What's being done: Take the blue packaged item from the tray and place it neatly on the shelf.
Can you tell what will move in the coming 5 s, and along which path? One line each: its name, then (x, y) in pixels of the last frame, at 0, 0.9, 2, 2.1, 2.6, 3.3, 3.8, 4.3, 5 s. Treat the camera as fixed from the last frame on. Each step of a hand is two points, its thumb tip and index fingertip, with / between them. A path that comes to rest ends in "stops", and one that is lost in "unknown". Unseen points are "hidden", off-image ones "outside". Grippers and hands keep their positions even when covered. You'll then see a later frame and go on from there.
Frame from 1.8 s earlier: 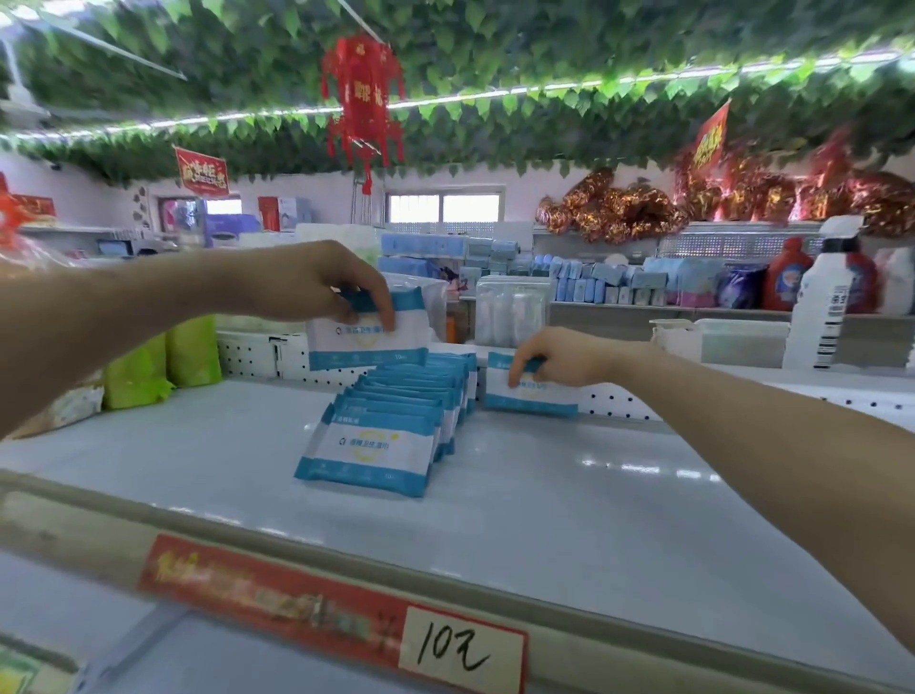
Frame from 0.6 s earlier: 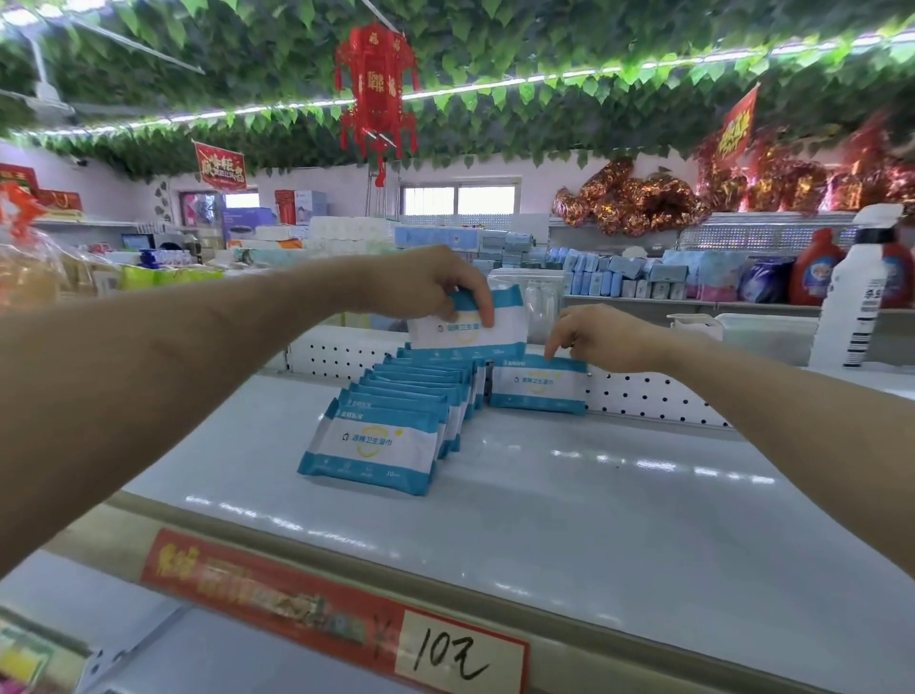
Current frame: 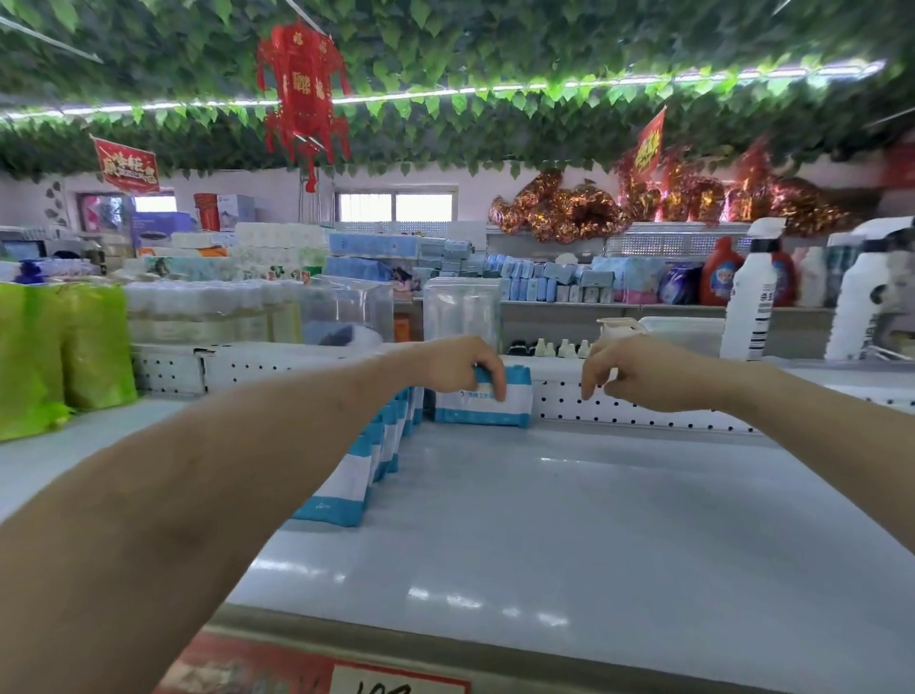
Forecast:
blue and white wipes pack: (483, 396) (466, 407) (466, 407) (466, 407) (466, 407) (466, 407) (466, 407) (466, 407) hidden
blue and white wipes pack: hidden hidden outside outside outside outside outside (144, 387) (472, 399)
blue and white wipes pack: hidden hidden hidden hidden hidden hidden hidden outside (340, 348)
left hand: (470, 383)/(497, 399) (182, 361)/(229, 352) unknown
right hand: (606, 386)/(585, 400) (322, 352)/(296, 370) outside outside outside outside outside (211, 366)/(146, 383) (493, 389)/(467, 401)

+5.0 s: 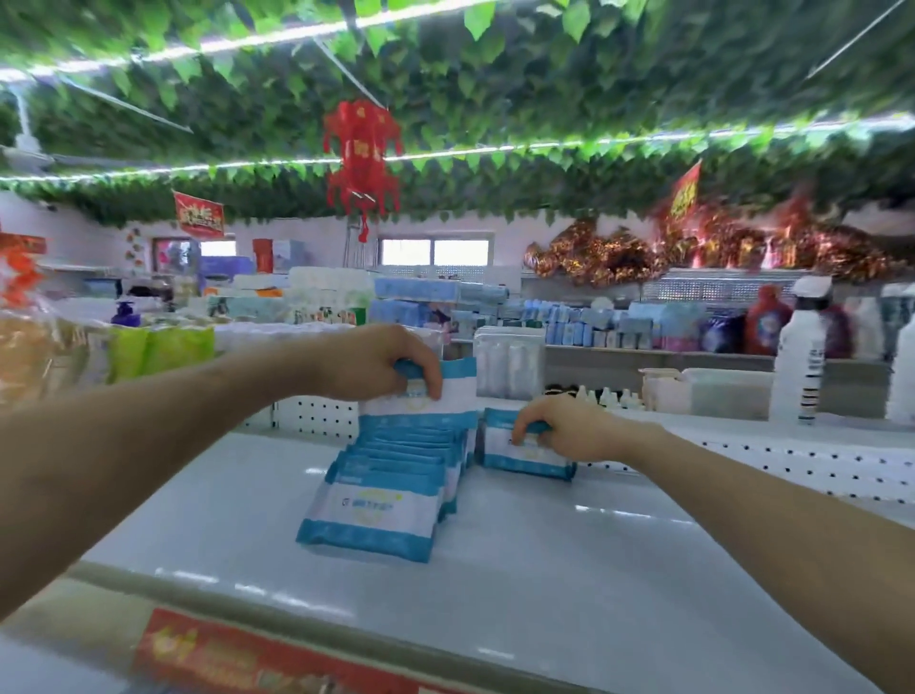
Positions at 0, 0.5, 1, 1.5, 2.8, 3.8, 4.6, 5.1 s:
blue and white wipes pack: (419, 396) (501, 413) (530, 448) (523, 454) hidden hidden hidden hidden
left hand: (398, 380)/(436, 396) (483, 394)/(514, 404) (513, 439)/(536, 449) (413, 400)/(425, 404) unknown
right hand: (544, 436)/(518, 446) (595, 413)/(573, 421) (654, 423)/(638, 434) (497, 395)/(479, 405) outside outside outside outside

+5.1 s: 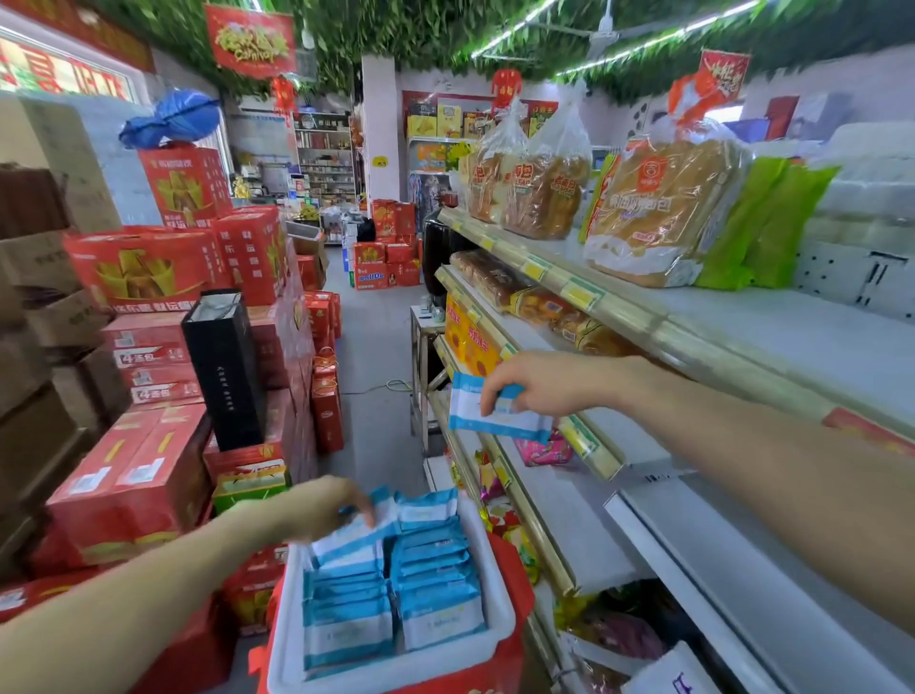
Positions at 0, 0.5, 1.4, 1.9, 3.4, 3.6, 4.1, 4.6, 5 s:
blue and white wipes pack: (502, 409) (690, 273) outside outside hidden hidden hidden hidden hidden
blue and white wipes pack: (353, 528) (535, 276) outside outside outside outside hidden hidden hidden
left hand: (348, 511)/(375, 524) (533, 266)/(568, 275) outside outside outside (773, 259)/(800, 269) (403, 403)/(424, 403) (325, 595)/(345, 586) (297, 590)/(322, 579)
right hand: (514, 405)/(485, 414) (702, 275)/(664, 275) outside outside outside outside (547, 408)/(523, 415) (466, 595)/(450, 615) (455, 563)/(438, 568)

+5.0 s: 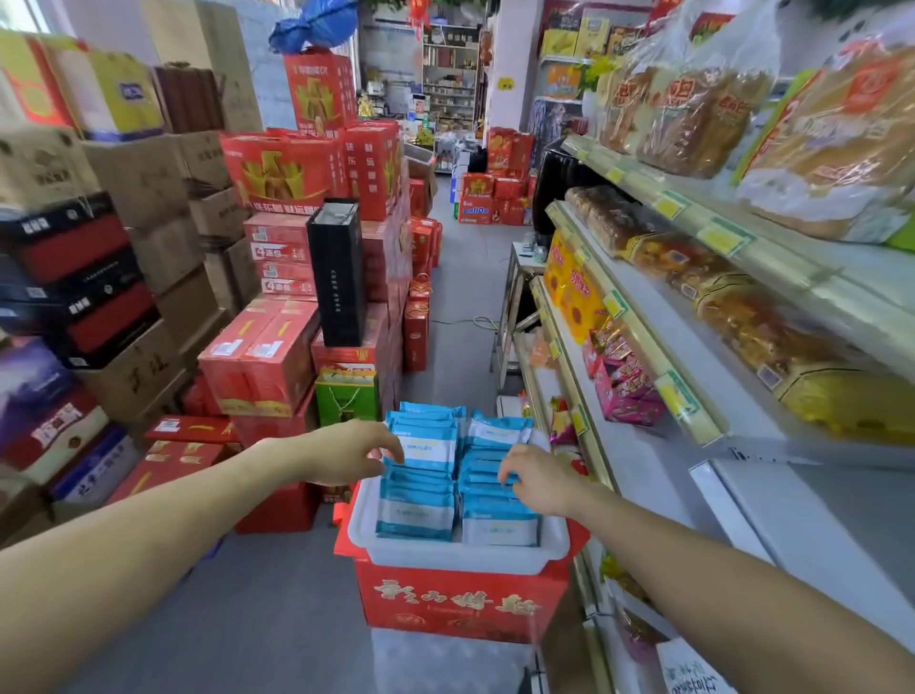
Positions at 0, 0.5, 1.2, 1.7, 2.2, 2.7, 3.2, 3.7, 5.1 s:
blue and white wipes pack: hidden (488, 469) (497, 427) (566, 411) (598, 421) (604, 406) (632, 329) (840, 244) hidden
blue and white wipes pack: hidden hidden hidden (498, 473) (502, 467) (504, 443) (508, 364) (631, 254) hidden
left hand: (381, 463)/(402, 461) (367, 458)/(389, 456) (393, 455)/(412, 454) (483, 467)/(505, 465) (482, 473)/(534, 476) (486, 453)/(511, 445) (495, 351)/(519, 362) (612, 230)/(646, 257) unknown
right hand: (521, 484)/(504, 484) (513, 470)/(491, 463) (522, 421)/(494, 429) (578, 414)/(554, 414) (612, 423)/(585, 420) (614, 406)/(588, 403) (640, 335)/(615, 333) (845, 251)/(808, 242) unknown

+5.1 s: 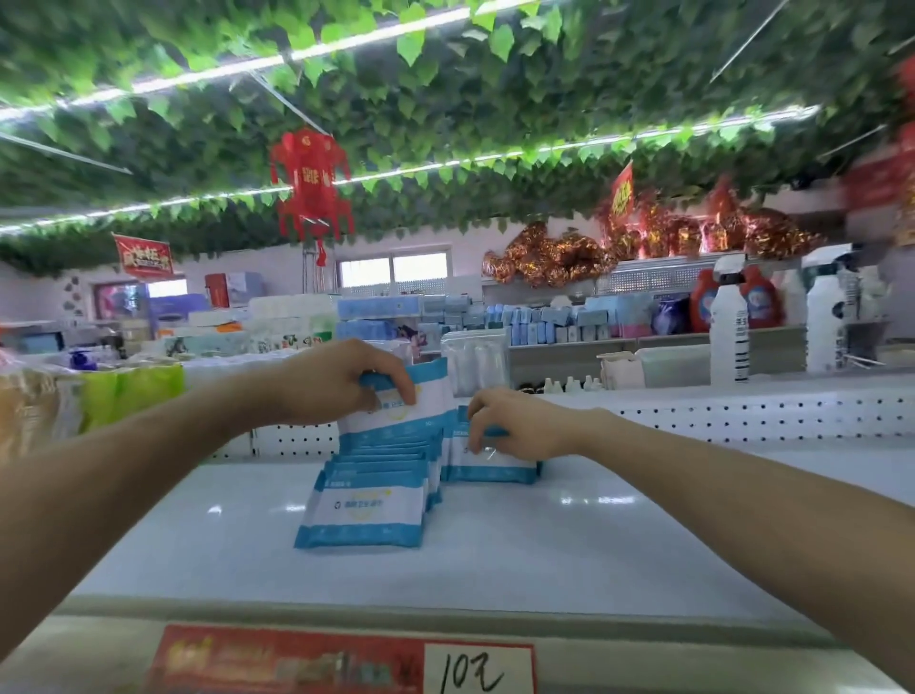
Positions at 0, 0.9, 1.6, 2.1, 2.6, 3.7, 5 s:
blue and white wipes pack: (399, 406) (494, 455) (483, 474) stops
left hand: (376, 399)/(412, 402) (477, 445)/(504, 452) (388, 426)/(400, 423) outside unknown
right hand: (489, 446)/(479, 455) (634, 426)/(618, 438) (475, 427)/(456, 437) (22, 603)/outside outside outside outside

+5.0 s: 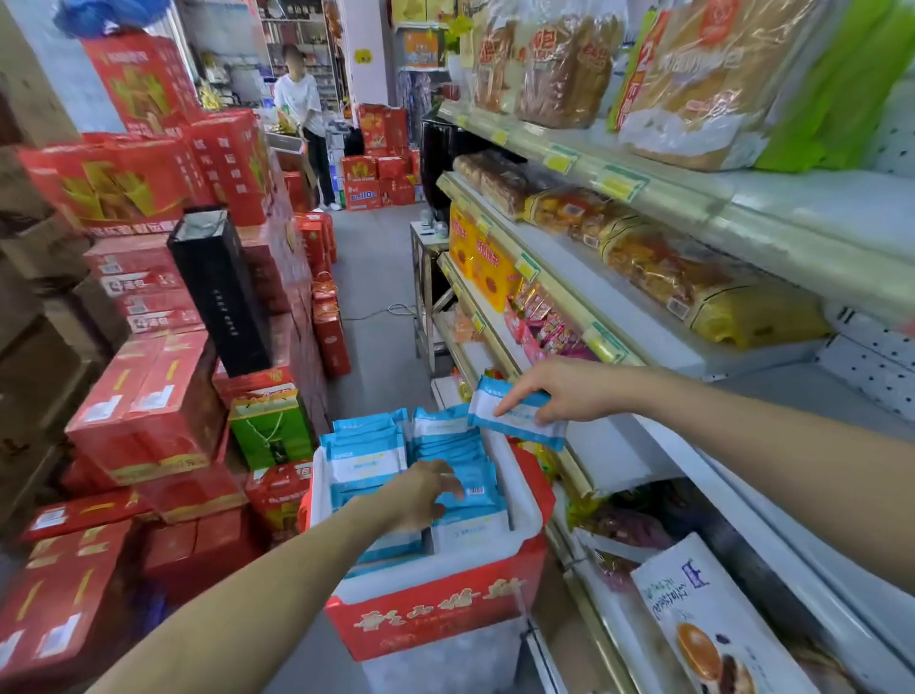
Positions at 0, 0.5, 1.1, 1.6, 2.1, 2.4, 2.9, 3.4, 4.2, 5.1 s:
blue and white wipes pack: (519, 414) (576, 418) (585, 397) (717, 217) outside hidden outside outside hidden hidden
blue and white wipes pack: (460, 481) (460, 475) (468, 428) (573, 209) outside outside outside hidden outside hidden
left hand: (439, 507)/(459, 494) (458, 490)/(484, 457) (452, 409)/(484, 407) (557, 219)/(601, 191) outside outside outside unknown
right hand: (535, 415)/(495, 407) (593, 424)/(549, 412) (604, 404)/(556, 390) (741, 227)/(676, 214) outside unknown

